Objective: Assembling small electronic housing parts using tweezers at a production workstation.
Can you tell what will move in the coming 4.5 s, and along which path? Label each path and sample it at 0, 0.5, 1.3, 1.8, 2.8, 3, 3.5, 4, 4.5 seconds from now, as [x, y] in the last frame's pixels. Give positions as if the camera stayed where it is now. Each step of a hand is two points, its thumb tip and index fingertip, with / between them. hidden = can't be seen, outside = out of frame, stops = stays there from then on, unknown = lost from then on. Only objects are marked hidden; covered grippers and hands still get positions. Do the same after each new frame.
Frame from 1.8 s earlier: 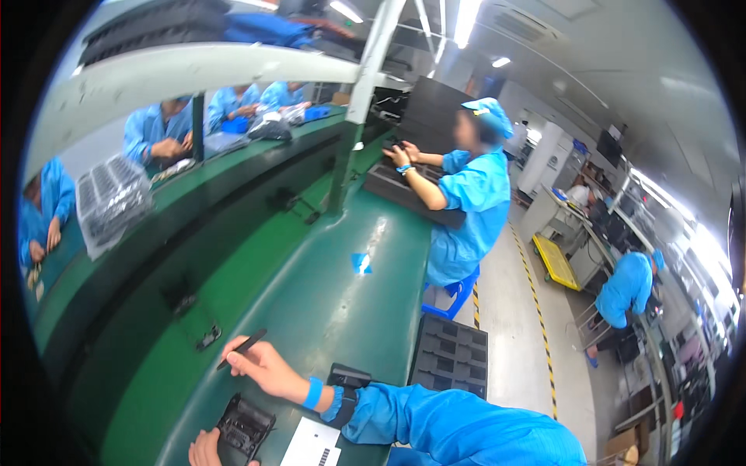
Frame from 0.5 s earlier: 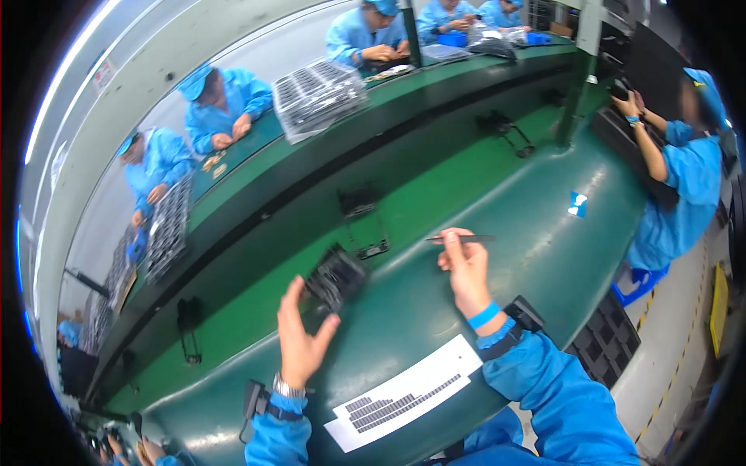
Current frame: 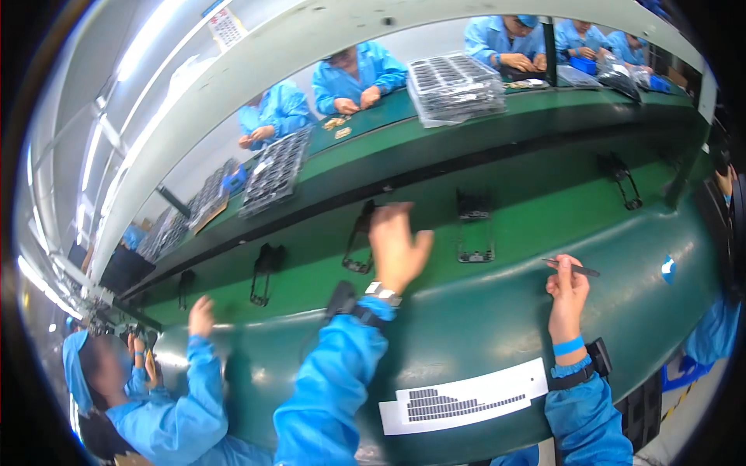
black tweezers: [571, 268] [571, 264] [491, 409] [491, 414] [502, 314] [502, 314] [504, 314] [503, 314] [508, 308]
black plastic housing frame: [474, 225] [463, 225] [474, 346] stops
left hand: [427, 232]/[406, 204] [467, 254]/[445, 211] [452, 397]/[464, 323] [453, 398]/[465, 324] [458, 375]/[453, 329] stops
right hand: [567, 258]/[557, 258] [567, 260]/[558, 258] [471, 413]/[469, 404] [471, 415]/[470, 407] [480, 323]/[478, 320] [480, 323]/[478, 320] [481, 324]/[480, 319] [477, 324]/[477, 320] [486, 318]/[483, 314]

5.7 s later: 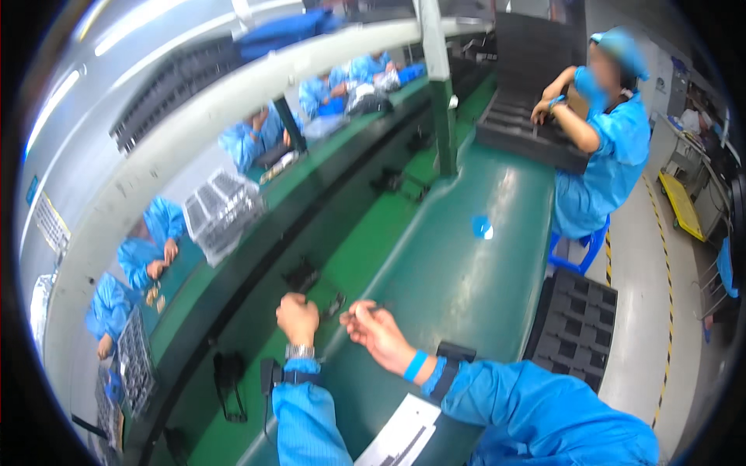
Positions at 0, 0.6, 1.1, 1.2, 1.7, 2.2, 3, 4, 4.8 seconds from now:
black tweezers: [366, 310] [372, 309] [353, 394] [359, 395] [359, 398] [360, 399] [362, 401] [369, 337] [376, 328]
black plastic housing frame: [315, 290] [290, 339] [337, 439] [338, 440] [344, 437] [341, 437] [351, 437] [239, 376] [205, 429]
left hand: [311, 303]/[302, 299] [286, 357]/[283, 350] [328, 441]/[328, 433] [329, 442]/[328, 434] [373, 453]/[340, 425] [369, 452]/[336, 424] [375, 452]/[348, 428] [248, 386]/[221, 374] outside/[490, 456]
right hand: [360, 305]/[349, 311] [376, 302]/[366, 307] [340, 410]/[340, 406] [346, 414]/[345, 410] [349, 415]/[348, 411] [350, 416]/[348, 412] [351, 416]/[349, 413] [351, 340]/[348, 344] [360, 325]/[357, 330]

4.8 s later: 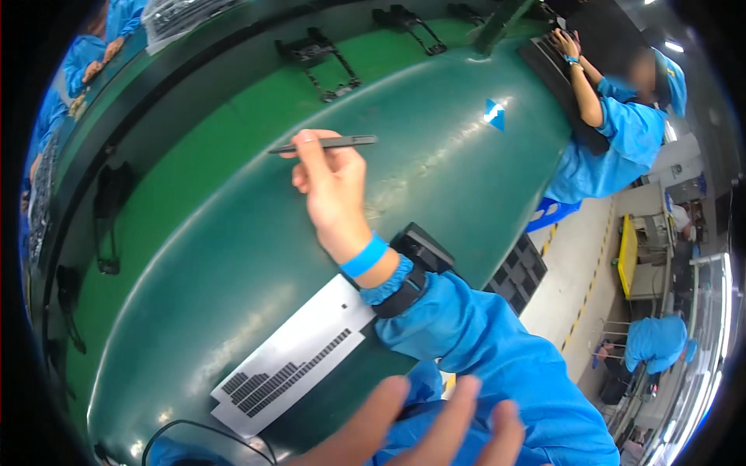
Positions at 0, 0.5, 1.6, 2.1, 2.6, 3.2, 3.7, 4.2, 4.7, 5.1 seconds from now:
black tweezers: [324, 144] [307, 138] [353, 352] [343, 360] [339, 334] [356, 107] [268, 185] [252, 241] [254, 255] [256, 261]
black plastic housing frame: [323, 65] [323, 65] [323, 65] [323, 65] [323, 65] [213, 126] [218, 290] [235, 303] stops
left hand: outside/[496, 421] [370, 459]/[377, 423] [289, 372]/[294, 357] [285, 382]/[289, 366] [281, 379]/[288, 358] [201, 128]/[193, 132] [197, 283]/[193, 267] [256, 336]/[199, 266] [251, 336]/[205, 280] [255, 339]/[208, 285]
right hand: [303, 129]/[294, 140] [285, 123]/[280, 133] [333, 363]/[325, 354] [322, 370]/[319, 365] [319, 347]/[315, 345] [334, 96]/[324, 100] [237, 204]/[233, 205] [229, 267]/[224, 259] [228, 279]/[225, 267] [231, 285]/[224, 273]

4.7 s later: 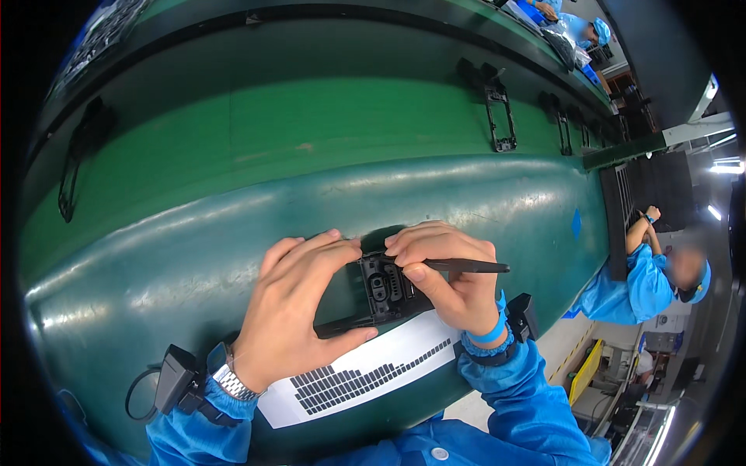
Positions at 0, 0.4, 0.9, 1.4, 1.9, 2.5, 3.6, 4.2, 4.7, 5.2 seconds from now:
black tweezers: [452, 266] [448, 270] [446, 270] [463, 255] [481, 229] [503, 197] [435, 378] [408, 376] stops
black plastic housing frame: [375, 291] [376, 291] [375, 293] [379, 291] [380, 284] [235, 57] [115, 128] stops
black plastic housing frame: [498, 110] [498, 110] [498, 110] [498, 110] [498, 110] [498, 110] [374, 280] [375, 293] stops
left hand: [366, 326]/[357, 253] [365, 330]/[356, 259] [364, 328]/[363, 266] [364, 328]/[355, 261] [352, 331]/[352, 250] [231, 87]/[198, 44] [344, 253]/[345, 239] [337, 363]/[360, 284] [340, 365]/[358, 288] [335, 361]/[354, 286]
right hand: [398, 269]/[402, 257] [395, 275]/[399, 261] [394, 274]/[397, 261] [414, 257]/[412, 247] [451, 228]/[442, 215] [503, 183]/[485, 174] [390, 396]/[380, 379] [375, 381]/[370, 372] stops

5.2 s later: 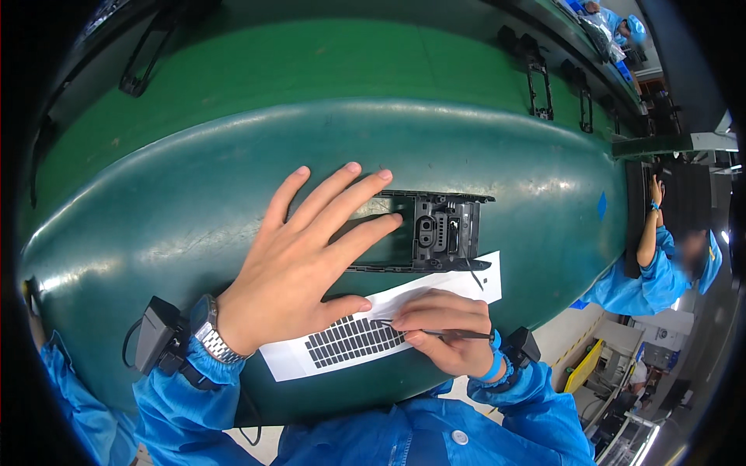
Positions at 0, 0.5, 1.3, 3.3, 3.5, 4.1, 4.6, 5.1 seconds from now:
black tweezers: [438, 331] [540, 230] [511, 222] [549, 173] [560, 181] [429, 330] [436, 334] [442, 326]
black plastic housing frame: [417, 232] [422, 236] [424, 241] [230, 26] stops
black plastic housing frame: [535, 79] [535, 79] [535, 79] [535, 79] [483, 18] [431, 221] [421, 227] [421, 227]
left hand: [360, 311]/[393, 225] [404, 275]/[419, 173] [416, 281]/[414, 197] [411, 43]/[384, 40] [395, 3]/[376, 8] [393, 273]/[420, 193] [361, 313]/[402, 222] [359, 310]/[402, 211]
right hand: [402, 336]/[396, 322] [495, 222]/[495, 210] [462, 216]/[461, 205] [550, 153]/[531, 142] [560, 159]/[542, 147] [390, 336]/[389, 323] [398, 336]/[396, 323] [405, 330]/[402, 318]

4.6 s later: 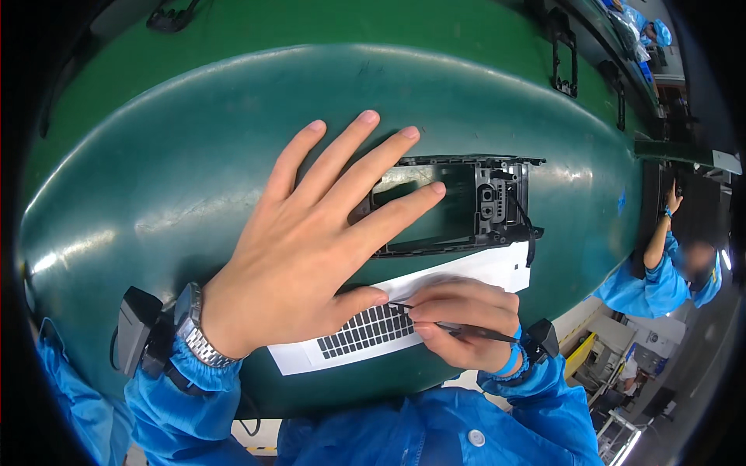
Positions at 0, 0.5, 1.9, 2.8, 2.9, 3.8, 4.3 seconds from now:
black tweezers: [457, 326] [466, 319] [568, 181] [602, 164] [594, 161] [600, 211] [459, 336]
black plastic housing frame: [452, 205] [452, 205] [472, 214] [340, 39] outside outside outside
black plastic housing frame: [563, 56] [563, 56] [563, 56] [563, 56] [563, 56] [502, 146] [445, 208]
left hand: [375, 298]/[433, 196] [372, 295]/[435, 183] [470, 260]/[479, 167] [369, 88]/outside outside [425, 189]/[482, 108] [383, 294]/[454, 208]
right hand: [414, 325]/[413, 312] [423, 321]/[422, 308] [524, 177]/[525, 166] [603, 147]/[592, 133] [595, 144]/[584, 132] [584, 189]/[587, 175] [415, 340]/[418, 320]

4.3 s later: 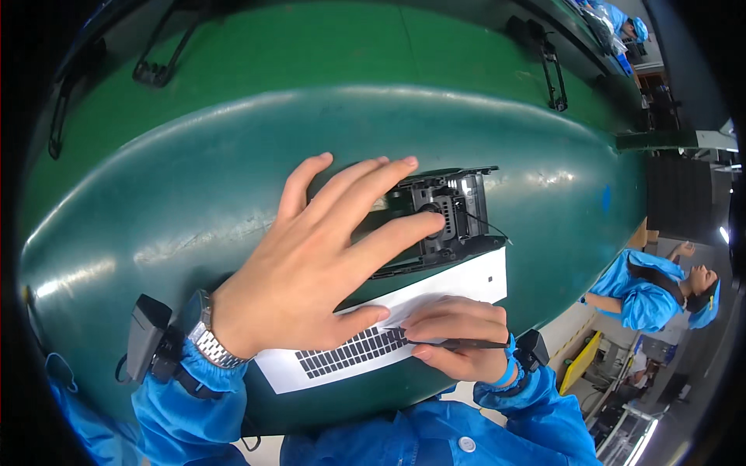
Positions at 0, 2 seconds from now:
black tweezers: [450, 343] [509, 174]
left hand: [372, 307]/[430, 220] [390, 283]/[410, 177]
right hand: [408, 350]/[409, 331] [462, 178]/[461, 167]

